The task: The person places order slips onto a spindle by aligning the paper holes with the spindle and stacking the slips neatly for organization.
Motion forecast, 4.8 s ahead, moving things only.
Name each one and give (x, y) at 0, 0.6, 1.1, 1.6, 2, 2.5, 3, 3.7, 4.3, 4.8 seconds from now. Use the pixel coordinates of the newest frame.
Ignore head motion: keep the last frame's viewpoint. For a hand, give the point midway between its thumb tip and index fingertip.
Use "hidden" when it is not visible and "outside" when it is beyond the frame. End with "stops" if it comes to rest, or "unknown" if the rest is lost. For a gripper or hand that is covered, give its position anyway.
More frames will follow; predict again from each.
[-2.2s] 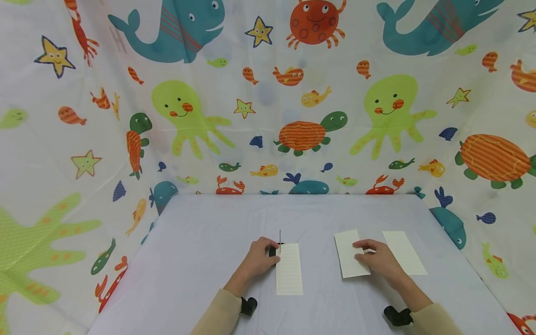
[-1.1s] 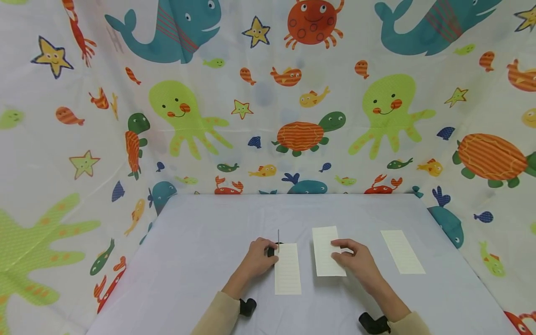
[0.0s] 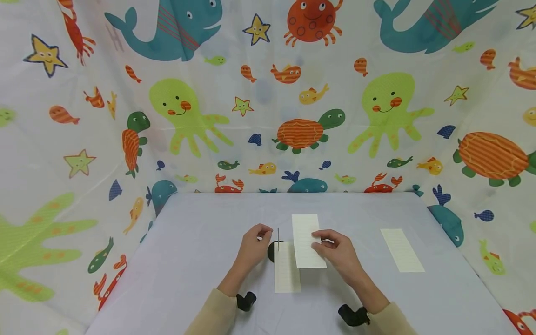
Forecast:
cream lined order slip: (308, 241) (296, 240) (291, 242) (289, 244) (287, 243) (286, 244) (287, 245) (286, 244) (286, 254) (286, 259)
left hand: (267, 233) (271, 220) (273, 217) (271, 221) (270, 220) (271, 220) (272, 222) (271, 221) (270, 232) (269, 237)
right hand: (308, 241) (296, 240) (291, 242) (288, 244) (287, 244) (286, 245) (286, 246) (284, 244) (284, 255) (286, 262)

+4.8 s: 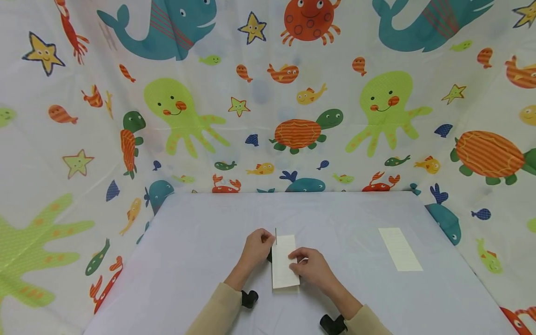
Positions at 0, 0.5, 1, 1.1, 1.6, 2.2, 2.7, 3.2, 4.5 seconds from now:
left hand: (268, 240) (269, 244) (268, 245) (268, 245) (271, 253) (271, 249) stops
right hand: (285, 265) (286, 272) (287, 273) (287, 273) (287, 273) (292, 272) (310, 272) (328, 266) (373, 246)

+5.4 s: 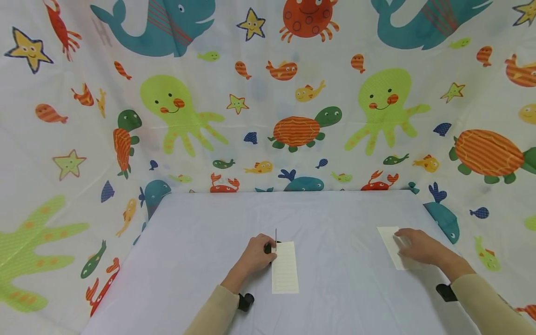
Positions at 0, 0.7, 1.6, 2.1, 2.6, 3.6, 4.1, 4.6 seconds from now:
cream lined order slip: (398, 248) (398, 248) (397, 251) (396, 251) (390, 251) (363, 247) (350, 248) (342, 250)
right hand: (394, 245) (396, 248) (399, 251) (394, 250) (392, 248) (365, 246) (352, 246) (344, 248)

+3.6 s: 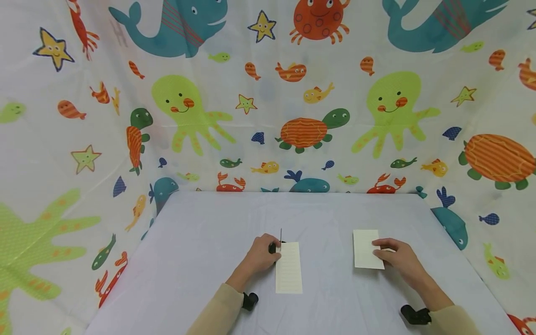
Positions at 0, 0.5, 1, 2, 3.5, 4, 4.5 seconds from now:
cream lined order slip: (368, 249) (355, 250) (347, 252) (331, 247) (300, 242) (293, 244) (291, 245)
left hand: (275, 253) (275, 252) (275, 253) (275, 253) (271, 221) stops
right hand: (370, 248) (356, 249) (348, 250) (333, 244) (302, 240) (295, 242) (292, 244)

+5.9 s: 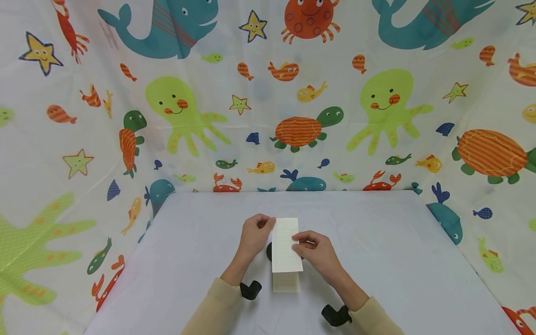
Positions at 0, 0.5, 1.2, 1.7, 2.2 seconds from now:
cream lined order slip: (286, 245) (287, 245) (287, 257) (286, 264) (284, 266)
left hand: (270, 221) (270, 223) (269, 236) (269, 242) (269, 245)
right hand: (288, 244) (288, 245) (287, 256) (287, 264) (287, 268)

